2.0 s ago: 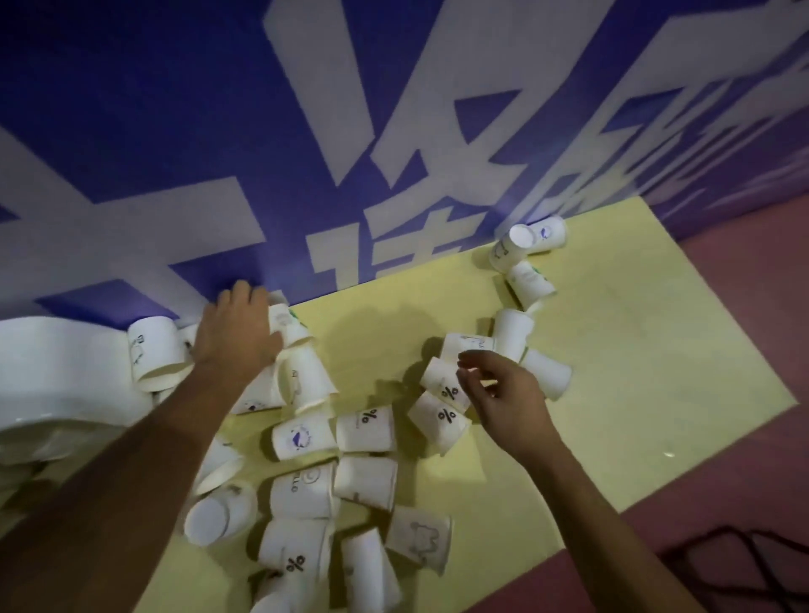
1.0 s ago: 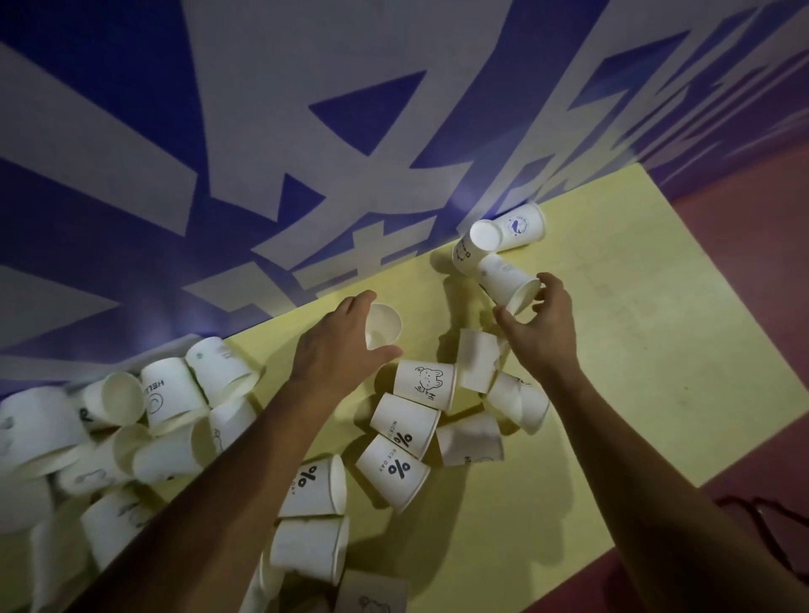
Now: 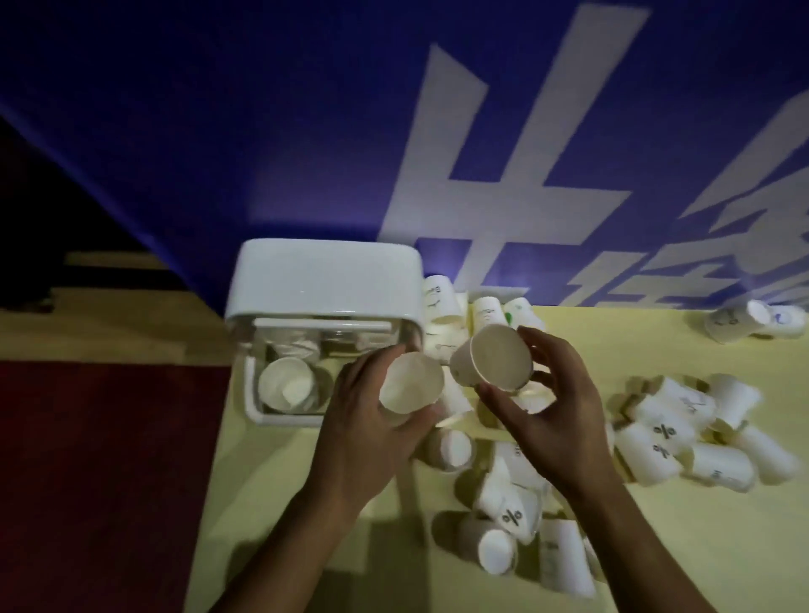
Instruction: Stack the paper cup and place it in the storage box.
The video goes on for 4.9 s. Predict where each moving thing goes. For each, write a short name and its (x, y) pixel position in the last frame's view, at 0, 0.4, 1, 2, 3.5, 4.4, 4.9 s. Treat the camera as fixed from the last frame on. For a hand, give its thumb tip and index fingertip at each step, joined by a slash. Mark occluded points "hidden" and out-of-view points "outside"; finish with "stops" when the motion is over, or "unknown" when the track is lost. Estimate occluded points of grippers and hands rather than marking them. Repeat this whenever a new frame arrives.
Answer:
white paper cup: (411, 383) (260, 390) (280, 376) hidden hidden hidden hidden
white paper cup: (493, 358) (346, 387) (340, 394) (269, 383) hidden hidden hidden
paper cup with green print: (522, 315) (522, 315) (522, 315) (522, 315) hidden (662, 331) (631, 324)
paper cup with cartoon and lettering: (737, 320) (737, 320) (737, 320) (737, 320) (737, 320) (723, 327) (671, 336)
left hand: (439, 405)/(406, 346) (288, 415)/(253, 364) (297, 403)/(270, 351) (261, 384)/(266, 352) (536, 327)/(576, 320) (689, 342)/(669, 302) (663, 329)/(639, 291)
right hand: (484, 387)/(518, 333) (338, 413)/(374, 358) (332, 417)/(372, 366) (270, 403)/(297, 356) (682, 389)/(674, 374) (731, 319)/(753, 307) (691, 333)/(712, 296)

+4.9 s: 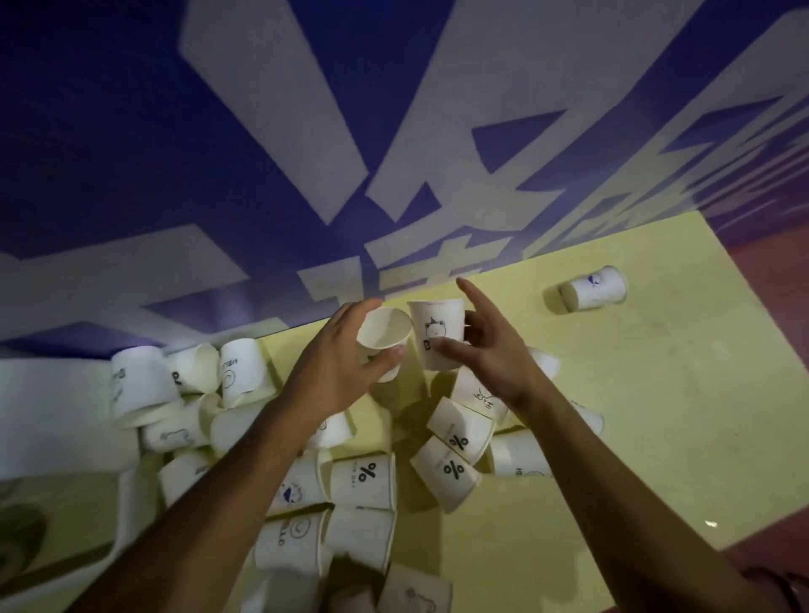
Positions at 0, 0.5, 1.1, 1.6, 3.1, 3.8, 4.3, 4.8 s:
paper cup with green print: (383, 336) (52, 528) outside outside hidden hidden hidden hidden
paper cup with cartoon and lettering: (437, 334) (252, 434) outside outside outside outside stops
left hand: (401, 343)/(377, 296) (61, 561)/(59, 465) outside outside outside outside (286, 525)/(288, 462) (501, 429)/(494, 378)
right hand: (433, 340)/(459, 278) (174, 495)/(220, 399) outside outside outside outside (356, 541)/(358, 509) (566, 463)/(559, 451)

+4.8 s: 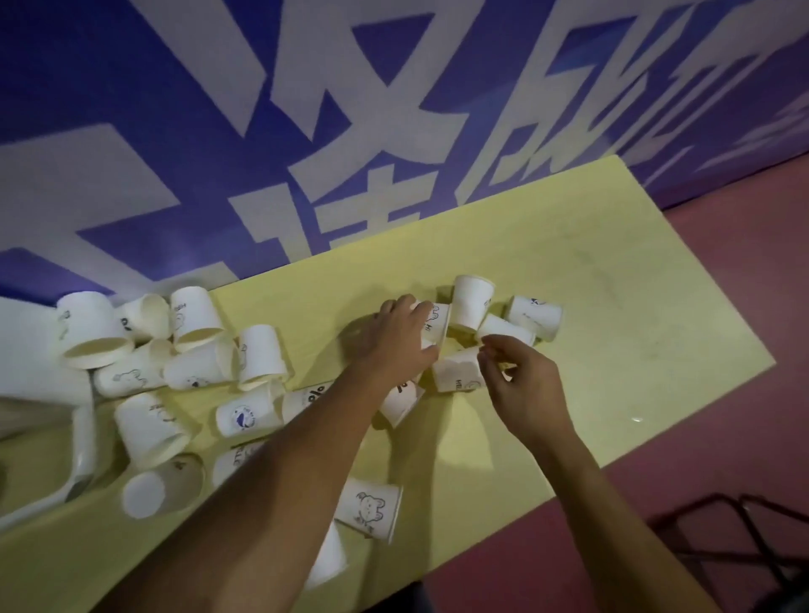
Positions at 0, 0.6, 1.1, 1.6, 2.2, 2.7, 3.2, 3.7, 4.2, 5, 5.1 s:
paper cup with blue logo: (536, 317) (532, 316) (531, 289) (237, 345) outside outside outside outside outside outside outside
paper cup with bear drawing: (432, 324) (432, 290) (367, 297) (55, 421) outside outside outside hidden hidden hidden hidden
left hand: (435, 344)/(427, 302) (454, 315)/(425, 272) (386, 294)/(359, 258) (12, 448)/(17, 374) outside outside outside outside outside outside outside
right hand: (486, 356)/(481, 348) (541, 356)/(555, 301) (523, 315)/(554, 274) (207, 364)/(249, 299) outside outside outside outside outside outside outside

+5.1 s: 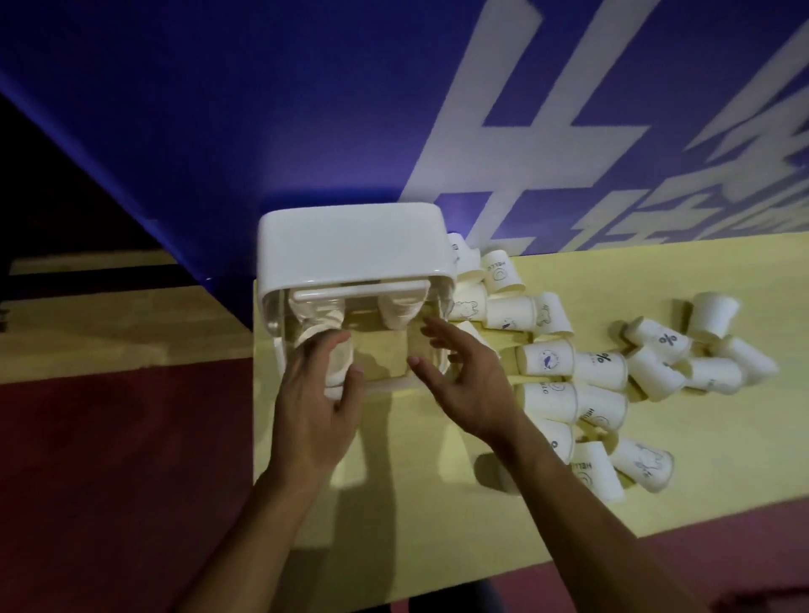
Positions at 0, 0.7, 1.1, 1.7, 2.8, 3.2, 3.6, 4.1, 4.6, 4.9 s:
paper cup with percent sign: (659, 339) (659, 339) (673, 347) (689, 292) (395, 328) (309, 339) (322, 343) (306, 354) hidden hidden
white paper cup with small print: (712, 316) (712, 316) (712, 316) (708, 318) (471, 298) (394, 312) (397, 323) (343, 333) (312, 340) (316, 347)
left hand: (353, 363)/(347, 333) (687, 349)/(684, 315) (681, 369)/(685, 331) (714, 308)/(688, 263) (433, 351)/(385, 295) (342, 360)/(293, 310) (351, 366)/(302, 317) (351, 378)/(303, 320) (318, 379)/(297, 326) (279, 352)/(294, 325)
right hand: (411, 356)/(427, 313) (724, 365)/(724, 344) (787, 351)/(782, 340) (711, 289)/(718, 318) (461, 321)/(485, 265) (387, 336)/(407, 275) (386, 353)/(413, 287) (329, 362)/(354, 301) (300, 368)/(329, 308) (298, 377)/(327, 319)

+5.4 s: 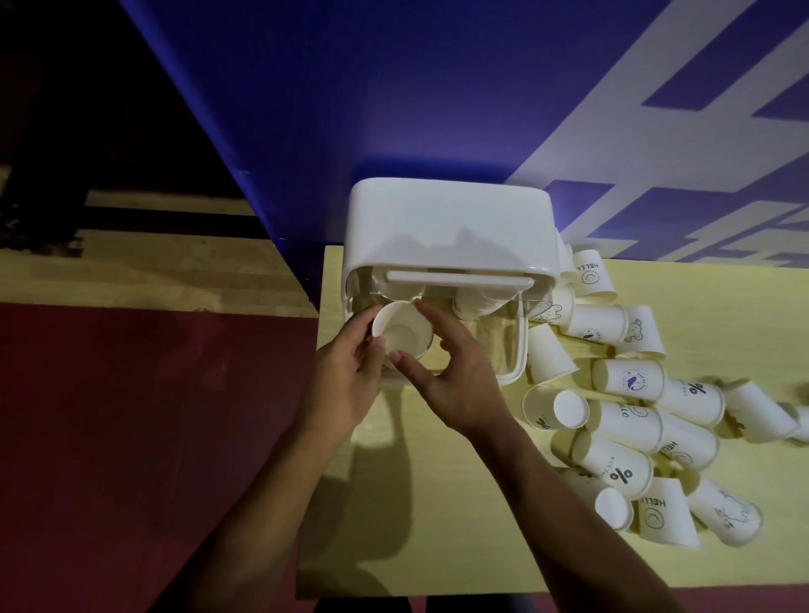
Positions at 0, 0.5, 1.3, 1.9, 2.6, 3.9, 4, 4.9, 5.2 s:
paper cup with HELLO print: (798, 422) (798, 422) outside outside (586, 380) hidden hidden hidden hidden
white paper cup: outside outside outside outside (751, 375) (504, 345) (499, 353) stops
paper cup with percent sign: (758, 411) (758, 411) (758, 411) (758, 411) (758, 411) (758, 411) (758, 411) (758, 411) (780, 427)
left hand: (378, 340)/(385, 305) (528, 359)/(522, 326) outside outside (652, 426)/(627, 361) (512, 384)/(471, 327) (509, 387)/(477, 328) (770, 433)/(771, 378) (787, 451)/outside
right hand: (393, 350)/(416, 303) (583, 359)/(598, 324) outside outside (760, 399)/(775, 342) (497, 368)/(516, 321) (490, 370)/(509, 329) outside outside

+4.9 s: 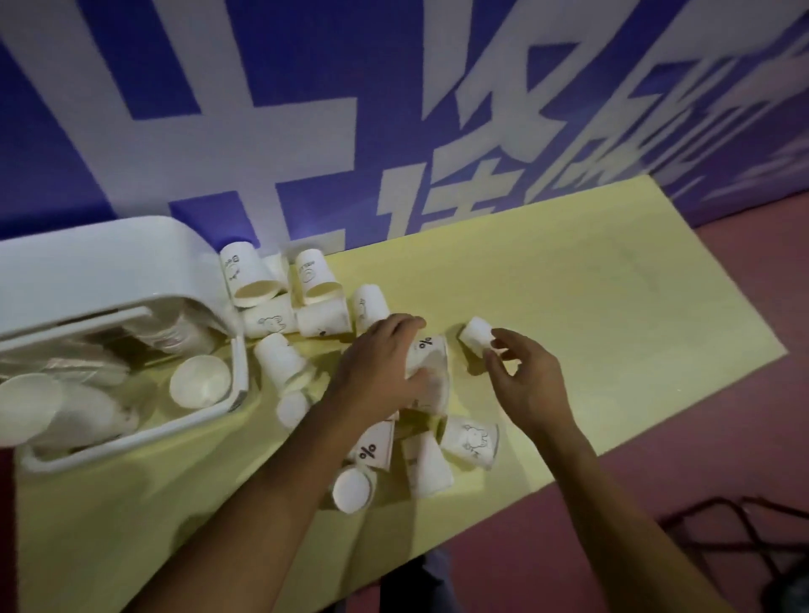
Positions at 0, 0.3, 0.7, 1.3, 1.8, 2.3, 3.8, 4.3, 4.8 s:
paper cup with percent sign: (478, 336) (499, 348) (503, 349) (333, 350) (276, 389) (116, 450) hidden hidden hidden
paper cup with percent sign: (427, 353) (427, 353) (427, 353) (419, 349) (410, 324) (215, 374) (167, 375) (189, 381) (158, 386)
left hand: (429, 365)/(423, 316) (501, 367)/(511, 321) (507, 361)/(512, 323) (369, 350)/(322, 325) (310, 405)/(260, 363) (126, 476)/(74, 423) (190, 401)/(137, 356) (202, 399)/(165, 361) (182, 406)/(129, 366)
right hand: (488, 354)/(493, 335) (567, 343)/(565, 326) (558, 325)/(553, 310) (426, 370)/(413, 335) (417, 352)/(426, 304) (182, 398)/(219, 329) (185, 356)/(177, 338) (197, 373)/(209, 348) (207, 358)/(218, 344)

